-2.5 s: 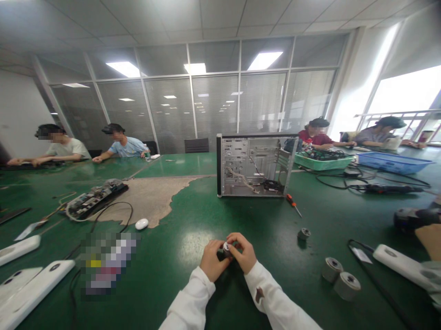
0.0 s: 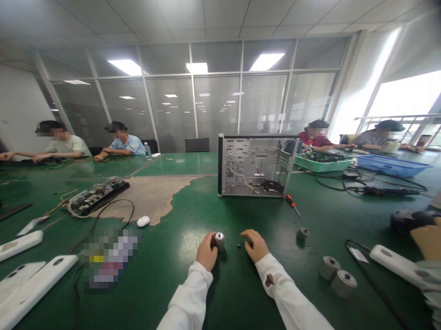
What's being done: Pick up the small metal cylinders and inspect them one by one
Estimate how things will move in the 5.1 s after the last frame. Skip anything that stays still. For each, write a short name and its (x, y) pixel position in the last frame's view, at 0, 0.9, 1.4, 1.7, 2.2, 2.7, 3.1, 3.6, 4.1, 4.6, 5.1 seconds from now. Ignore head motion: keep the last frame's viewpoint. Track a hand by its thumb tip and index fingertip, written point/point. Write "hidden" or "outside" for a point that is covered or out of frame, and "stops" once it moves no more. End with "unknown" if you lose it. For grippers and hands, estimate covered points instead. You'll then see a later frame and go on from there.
silver metal cylinder: (219, 241) (243, 245) (302, 237) (310, 253) stops
silver metal cylinder: (344, 283) (344, 283) (344, 283) (344, 283) (344, 283) hidden hidden hidden (338, 288) (223, 241) (219, 235)
left hand: (213, 250)/(219, 235) (220, 252)/(226, 238) (221, 248)/(226, 237) (221, 247)/(225, 237) (221, 246)/(225, 236) (221, 245)/(225, 236) (221, 246)/(225, 236) (220, 245)/(224, 236) (221, 245)/(224, 237) (217, 241)/(217, 230) (222, 241)/(222, 231)
right hand: (249, 244)/(241, 237) (244, 251)/(240, 235) (301, 246)/(299, 238) (254, 257)/(246, 240) (256, 250)/(250, 250) (318, 244)/(312, 239) (318, 245)/(311, 240) (331, 263)/(330, 251) (329, 287)/(331, 273) (228, 252)/(228, 232) (231, 237)/(230, 227)

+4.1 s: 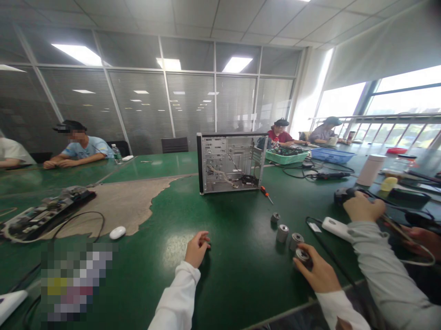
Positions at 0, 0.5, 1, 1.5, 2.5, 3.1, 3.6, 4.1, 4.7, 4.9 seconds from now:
silver metal cylinder: (302, 257) (208, 238) (203, 233) (196, 224) (205, 226) (197, 225) (200, 226) (201, 227) (207, 231) (209, 232)
left hand: (206, 243)/(209, 234) (202, 239)/(201, 229) (206, 239)/(206, 229) (192, 224)/(191, 224) (203, 231)/(203, 229) (192, 227)/(203, 228) (198, 228)/(198, 225) (206, 236)/(196, 221) (204, 240)/(208, 225) (206, 240)/(210, 227)
right hand: (297, 259)/(297, 247) (213, 248)/(212, 229) (215, 233)/(213, 224) (205, 233)/(205, 224) (206, 233)/(208, 227) (207, 231)/(207, 225) (209, 229)/(208, 226) (212, 226)/(208, 228) stops

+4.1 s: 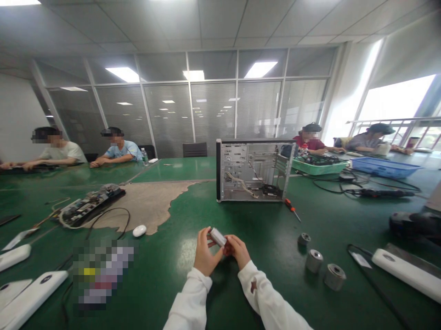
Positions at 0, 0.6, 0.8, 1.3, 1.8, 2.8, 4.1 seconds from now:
silver metal cylinder: (218, 237) (223, 243) (224, 244) (222, 244) (227, 240) (221, 242) (223, 246)
left hand: (222, 248)/(212, 230) (220, 252)/(224, 236) (221, 252)/(226, 238) (221, 251)/(223, 236) (220, 241)/(218, 234) (220, 242)/(221, 241) (226, 254)/(225, 242)
right hand: (229, 237)/(224, 239) (226, 240)/(223, 240) (227, 239)/(225, 240) (225, 243)/(224, 241) (230, 239)/(229, 237) (224, 252)/(221, 241) (235, 237)/(234, 235)

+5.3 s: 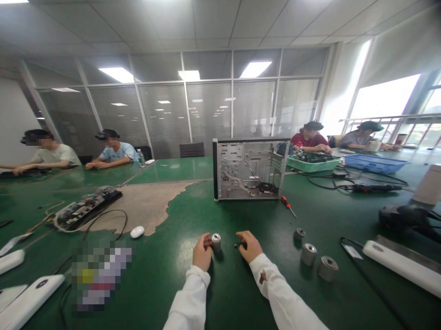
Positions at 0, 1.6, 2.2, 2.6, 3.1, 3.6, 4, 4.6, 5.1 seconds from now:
silver metal cylinder: (308, 254) (308, 254) (308, 254) (308, 254) (308, 254) (308, 254) (298, 246) (215, 238) (218, 237)
silver metal cylinder: (216, 242) (342, 281) stops
left hand: (209, 248)/(211, 235) (215, 248)/(216, 236) (214, 248)/(215, 237) (215, 246)/(217, 235) (216, 245)/(217, 236) (216, 246)/(217, 235) (215, 246)/(216, 235) (217, 246)/(215, 228) (218, 240)/(220, 229)
right hand: (244, 247)/(235, 235) (297, 298)/(293, 277) (240, 252)/(233, 254) (332, 263)/(334, 257) (346, 272)/(346, 267) (331, 265)/(329, 255) (298, 252)/(292, 246) (224, 247)/(225, 229) (224, 244)/(220, 231)

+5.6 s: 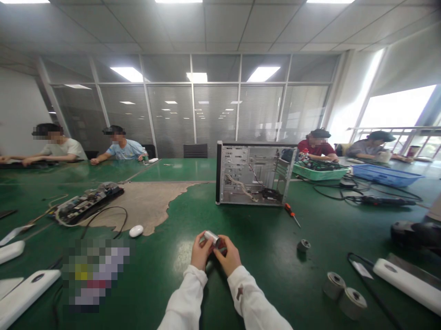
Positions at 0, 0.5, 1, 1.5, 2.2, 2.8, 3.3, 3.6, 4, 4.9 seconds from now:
silver metal cylinder: (212, 238) (217, 240) (208, 235) (208, 238) (212, 241) (218, 245) stops
left hand: (212, 238)/(207, 232) (217, 240)/(215, 237) (200, 233)/(216, 238) (201, 233)/(218, 238) (205, 237)/(220, 235) (221, 248)/(220, 238) (219, 258)/(221, 233) (219, 257)/(217, 231) (220, 254)/(222, 241) (220, 253)/(220, 241)
right hand: (218, 251)/(217, 238) (219, 248)/(220, 238) (222, 246)/(222, 237) (222, 245)/(221, 237) (223, 245)/(222, 238) (226, 240)/(224, 239) (222, 251)/(224, 235) (221, 252)/(222, 236) (222, 244)/(220, 241) (233, 241)/(231, 240)

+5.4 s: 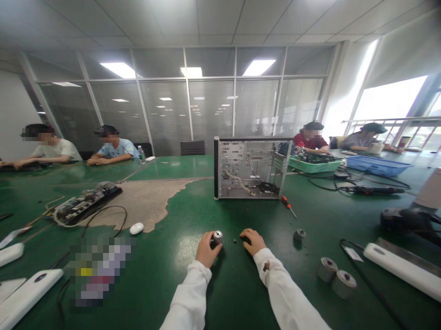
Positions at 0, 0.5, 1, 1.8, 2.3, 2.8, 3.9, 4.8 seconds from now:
silver metal cylinder: (217, 238) (218, 240) (220, 241) (283, 249) (306, 257) stops
silver metal cylinder: (344, 284) (344, 284) (344, 284) (344, 284) (344, 284) (344, 284) hidden (301, 281)
left hand: (219, 245)/(219, 234) (211, 248)/(216, 233) (210, 247)/(218, 236) (216, 246)/(222, 238) stops
right hand: (247, 243)/(240, 238) (247, 243)/(240, 238) (235, 247)/(230, 233) (282, 251)/(281, 243) (246, 256)/(236, 238) (270, 250)/(266, 248) (307, 255)/(303, 248) (298, 286)/(293, 269)

